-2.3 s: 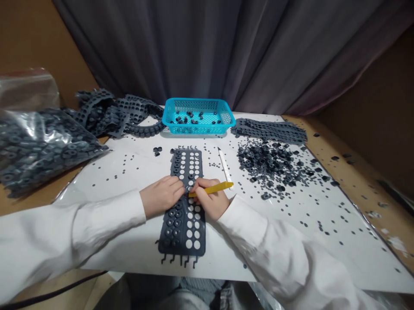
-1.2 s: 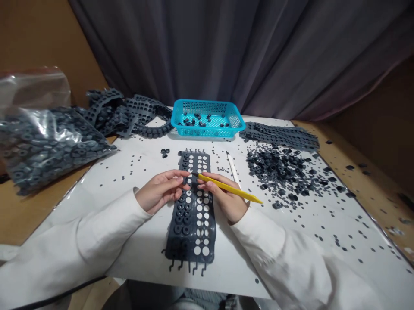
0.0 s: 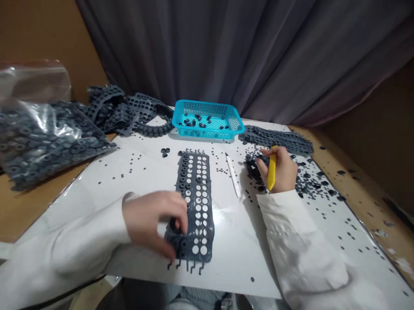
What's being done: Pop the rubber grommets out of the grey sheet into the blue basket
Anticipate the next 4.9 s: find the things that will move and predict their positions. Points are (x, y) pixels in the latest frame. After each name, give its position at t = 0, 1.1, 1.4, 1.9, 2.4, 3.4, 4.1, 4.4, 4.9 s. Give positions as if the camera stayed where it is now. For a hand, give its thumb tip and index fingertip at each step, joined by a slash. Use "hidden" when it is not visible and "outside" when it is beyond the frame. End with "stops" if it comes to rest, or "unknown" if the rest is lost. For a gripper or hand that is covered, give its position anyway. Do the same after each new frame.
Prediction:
yellow pry tool: (272, 171) (236, 250) (238, 263) (239, 267) (233, 263) (241, 255) (237, 253) stops
left hand: (182, 252)/(186, 233) (178, 270)/(184, 252) (184, 265)/(184, 253) (188, 265)/(182, 270) (183, 242)/(181, 250) (178, 228)/(178, 228) (186, 221)/(182, 229) (185, 228)/(180, 230) (184, 250)/(179, 231)
right hand: (255, 159)/(262, 155) (206, 259)/(202, 264) (205, 262)/(208, 270) (203, 267)/(209, 271) (203, 264)/(206, 266) (206, 256)/(209, 263) (204, 250)/(204, 258) stops

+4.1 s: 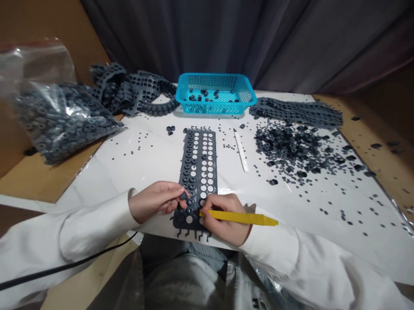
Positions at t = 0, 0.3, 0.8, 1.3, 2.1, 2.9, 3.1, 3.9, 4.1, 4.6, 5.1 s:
yellow pry tool: (239, 218) (239, 218) (239, 218) (238, 222) (237, 217) (236, 217) (235, 217) (235, 217) (234, 217) (236, 216) (242, 199)
small dark rubber grommet: (182, 197) (183, 199) (182, 201) (170, 192) hidden hidden hidden hidden hidden hidden hidden
left hand: (190, 188)/(187, 197) (188, 193)/(185, 197) (188, 211)/(184, 199) (179, 184)/(173, 192) (187, 210)/(188, 215) (191, 205)/(189, 211) (191, 204)/(190, 211) (185, 198)/(187, 204) (186, 197)/(186, 202) (185, 190)/(185, 189) (189, 177)/(189, 188)
right hand: (208, 214)/(208, 221) (208, 214)/(208, 220) (207, 215)/(208, 220) (208, 216)/(209, 222) (207, 213)/(207, 219) (207, 214)/(209, 219) (207, 214)/(208, 219) (206, 214)/(207, 219) (207, 214)/(207, 218) (206, 215)/(207, 219) (206, 207)/(209, 205)

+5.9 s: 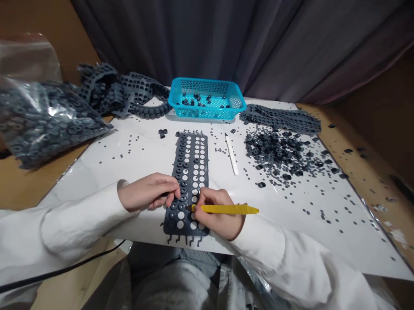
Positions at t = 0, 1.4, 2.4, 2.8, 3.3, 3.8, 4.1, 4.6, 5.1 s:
yellow pry tool: (226, 209) (225, 208) (224, 209) (225, 209) (224, 209) (224, 209) (224, 210) (224, 210) (234, 190)
left hand: (183, 188)/(178, 198) (183, 208)/(179, 212) (177, 203)/(179, 208) (176, 202)/(178, 207) (176, 201)/(177, 206) (173, 200)/(175, 204) (173, 199)/(174, 203) (174, 200)/(175, 205) (175, 165)/(180, 171)
right hand: (197, 210)/(204, 212) (196, 211)/(202, 211) (197, 211)/(202, 212) (196, 211)/(202, 212) (197, 211)/(201, 212) (197, 211)/(202, 213) (197, 210)/(201, 212) (198, 211)/(202, 212) (210, 174)/(209, 174)

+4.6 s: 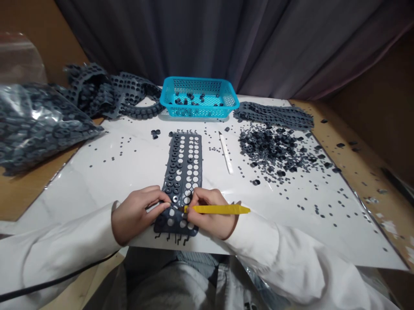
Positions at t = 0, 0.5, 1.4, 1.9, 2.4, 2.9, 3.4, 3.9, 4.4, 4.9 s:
yellow pry tool: (218, 209) (227, 189) (185, 165) stops
white craft knife: (226, 153) (226, 153) (224, 155) (233, 159) (219, 169) (212, 191) (214, 187) (216, 184) (220, 179) (213, 183)
grey perforated rubber grommet sheet: (182, 183) (182, 185) (182, 185) (185, 186) (183, 171) stops
left hand: (168, 202)/(169, 206) (167, 166)/(173, 171) (174, 150)/(167, 152) (183, 138)/(183, 138) (182, 126)/(181, 122) (169, 191)/(171, 187) (170, 189)/(172, 190) (170, 187)/(172, 189) (170, 181)/(173, 178) (172, 181)/(175, 181)
right hand: (192, 211)/(196, 212) (204, 173)/(203, 174) (222, 143)/(222, 149) (207, 146)/(214, 151) (192, 165)/(190, 160) (180, 192)/(178, 192) (181, 190)/(180, 191) (183, 188)/(182, 189) (187, 180)/(189, 179) (180, 185)/(178, 184)

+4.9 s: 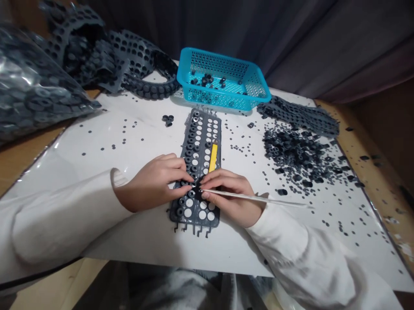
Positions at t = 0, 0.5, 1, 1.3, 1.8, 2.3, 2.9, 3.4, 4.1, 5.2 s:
yellow pry tool: (213, 164) (213, 164) (213, 164) (213, 164) (213, 164) (213, 164) (213, 164) (213, 164) (213, 164) (258, 142)
white craft knife: (255, 198) (254, 202) (255, 212) (255, 217) (258, 201) (259, 198) (260, 191) (280, 176) (243, 171) hidden
left hand: (190, 184)/(191, 183) (191, 182)/(190, 183) (192, 181)/(191, 184) (192, 181)/(190, 183) (191, 182)/(191, 184) (189, 185)/(192, 183) (187, 178)/(189, 175) (184, 172)/(185, 171) (186, 168)/(190, 166) (196, 149)/(199, 147)
right hand: (204, 193)/(202, 191) (202, 193)/(201, 192) (203, 193)/(199, 194) (204, 192)/(200, 194) (206, 184)/(204, 185) (206, 187)/(206, 186) (211, 178)/(210, 177) (232, 157)/(231, 157) (248, 149)/(237, 144) (236, 130)/(221, 139)

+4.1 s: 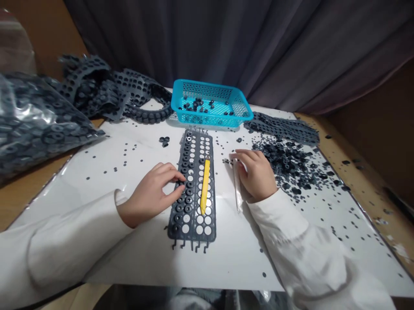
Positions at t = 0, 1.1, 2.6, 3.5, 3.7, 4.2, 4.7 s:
yellow pry tool: (205, 186) (242, 158) (235, 187) (232, 184) (231, 183) (232, 183) (236, 198)
white craft knife: (236, 183) hidden (238, 170) stops
left hand: (182, 185)/(185, 182) (191, 166)/(193, 164) (190, 185)/(195, 184) (190, 182)/(188, 184) (190, 180)/(189, 182) stops
right hand: (238, 163)/(227, 158) (223, 149)/(212, 156) (207, 182)/(207, 189) (206, 180)/(210, 189) (206, 179)/(210, 189) (206, 180)/(210, 189) (207, 188)/(208, 195)

